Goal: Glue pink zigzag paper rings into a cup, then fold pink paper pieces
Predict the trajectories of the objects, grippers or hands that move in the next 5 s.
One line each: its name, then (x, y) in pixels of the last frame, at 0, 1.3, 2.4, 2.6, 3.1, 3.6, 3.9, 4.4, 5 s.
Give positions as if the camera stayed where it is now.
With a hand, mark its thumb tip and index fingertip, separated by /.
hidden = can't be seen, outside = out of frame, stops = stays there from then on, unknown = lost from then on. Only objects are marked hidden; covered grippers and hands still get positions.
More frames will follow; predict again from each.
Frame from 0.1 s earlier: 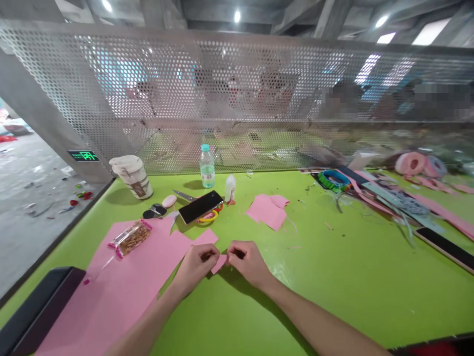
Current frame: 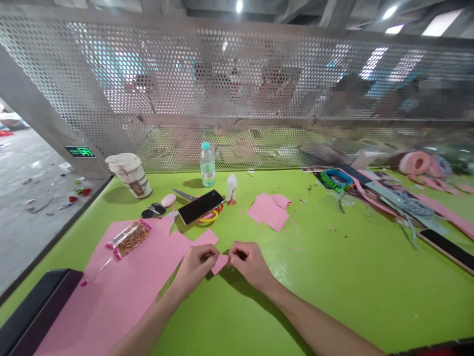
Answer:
small folded pink paper piece: (220, 263) (224, 259) (226, 271) (227, 269) (230, 268) (230, 271) (229, 271) (228, 275) (227, 279)
left hand: (217, 258)/(218, 265) (225, 257)/(221, 260) (225, 262)/(225, 270) (224, 259)/(226, 270) (224, 263)/(225, 264) (231, 266)/(226, 269) (231, 271)/(223, 266) (231, 271)/(219, 268) (228, 269)/(221, 265)
right hand: (229, 258)/(230, 266) (230, 260)/(228, 266) (229, 267)/(227, 275) (231, 265)/(231, 274) (232, 262)/(233, 271) (230, 264)/(232, 273) (229, 264)/(232, 272) (230, 267)/(231, 275) (231, 272)/(232, 276)

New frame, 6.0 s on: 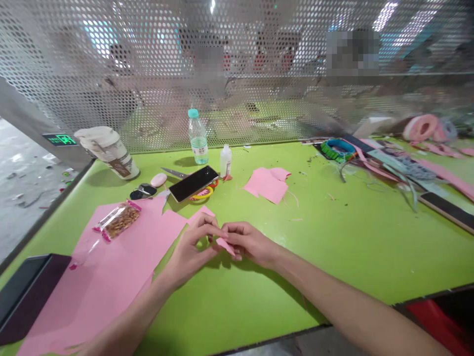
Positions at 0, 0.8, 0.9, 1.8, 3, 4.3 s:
small folded pink paper piece: (226, 245) (215, 248) (214, 248) (216, 251) (214, 242) (219, 237)
left hand: (222, 242)/(225, 239) (224, 234)/(216, 249) (223, 234)/(216, 249) (224, 235)/(218, 251) (220, 231)/(218, 245) (227, 236)/(227, 239)
right hand: (217, 238)/(224, 247) (222, 236)/(224, 246) (220, 238)/(223, 245) (221, 243)/(225, 246) (223, 237)/(221, 234) (220, 238)/(227, 231)

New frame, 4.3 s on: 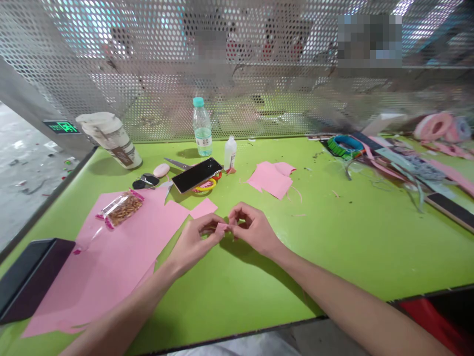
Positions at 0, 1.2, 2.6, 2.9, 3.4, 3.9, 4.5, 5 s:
left hand: (231, 228)/(230, 231) (226, 227)/(221, 223) (224, 238)/(227, 232) (226, 237)/(225, 236) (227, 234)/(222, 234) (219, 231)/(223, 231) (224, 231)/(220, 234) (227, 233)/(218, 227)
right hand: (223, 229)/(230, 223) (222, 227)/(228, 234) (226, 225)/(236, 236) (225, 229)/(231, 239) (225, 231)/(228, 239) (225, 224)/(233, 235) (223, 230)/(229, 241) (220, 234)/(228, 243)

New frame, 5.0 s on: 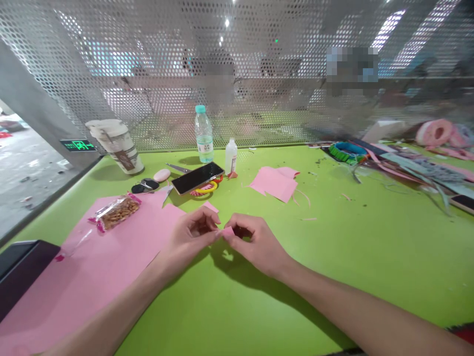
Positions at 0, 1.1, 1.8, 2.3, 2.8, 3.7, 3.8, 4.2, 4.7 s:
small folded pink paper piece: (227, 232) (221, 235) (223, 233) (225, 233) (222, 233) (245, 199) stops
small pink paper rectangle: (209, 207) (209, 207) (209, 207) (209, 207) (209, 207) (208, 214) (209, 215) (215, 217) (221, 229)
left hand: (228, 231)/(217, 227) (226, 229)/(221, 233) (229, 232)/(223, 233) (229, 237)/(226, 244) (228, 232)/(218, 247) (208, 221)/(211, 209) (207, 220)/(211, 210) (209, 215)/(210, 204) (225, 226)/(220, 228)
right hand: (220, 234)/(229, 245) (219, 233)/(227, 231) (225, 234)/(228, 234) (224, 230)/(231, 243) (220, 230)/(234, 241) (243, 197)/(245, 219) (244, 197)/(245, 219) (234, 207)/(239, 217) (225, 226)/(231, 225)

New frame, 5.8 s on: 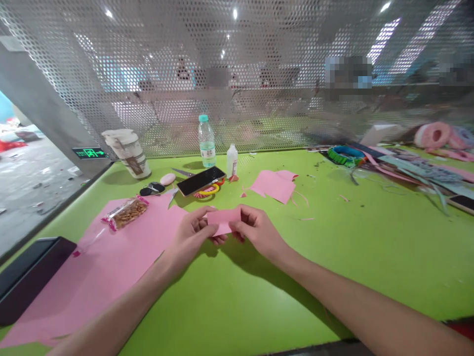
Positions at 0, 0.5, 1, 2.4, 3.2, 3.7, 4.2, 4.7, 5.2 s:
small pink paper rectangle: (224, 222) (226, 234) (223, 235) (223, 234) (224, 235) (223, 242) (221, 234) (235, 210) (223, 227)
left hand: (226, 224)/(224, 222) (232, 231)/(227, 226) (232, 228)/(225, 225) (232, 226)/(226, 234) (232, 231)/(225, 239) (229, 240)/(224, 245) (224, 231)/(222, 238) (211, 224)/(211, 230) (229, 227)/(224, 237)
right hand: (226, 223)/(233, 226) (232, 224)/(225, 230) (224, 222)/(227, 222) (226, 221)/(230, 225) (229, 224)/(229, 227) (230, 231)/(231, 238) (229, 221)/(230, 229) (244, 204)/(245, 214) (221, 229)/(227, 230)

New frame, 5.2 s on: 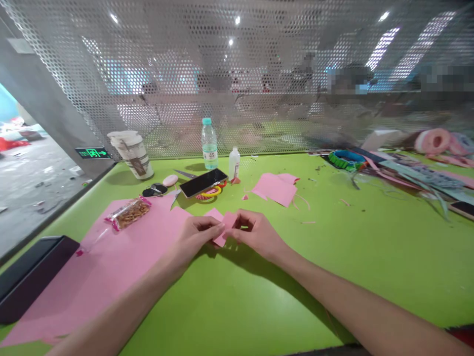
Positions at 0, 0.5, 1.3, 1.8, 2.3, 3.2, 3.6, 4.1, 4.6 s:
small pink paper rectangle: (226, 228) (226, 235) (227, 227) (227, 229) (227, 230) (226, 234) (223, 238) (226, 235) (227, 226)
left hand: (231, 228)/(227, 238) (225, 226)/(225, 230) (232, 226)/(230, 227) (229, 227)/(225, 228) (230, 228)/(224, 232) (232, 229)/(225, 238) (228, 228)/(222, 241) (229, 228)/(223, 241) (227, 226)/(219, 238)
right hand: (224, 230)/(229, 231) (227, 232)/(230, 229) (224, 223)/(228, 228) (225, 223)/(229, 231) (228, 223)/(234, 233) (228, 226)/(234, 236) (226, 233)/(234, 241) (233, 232)/(239, 239) (233, 220)/(239, 231)

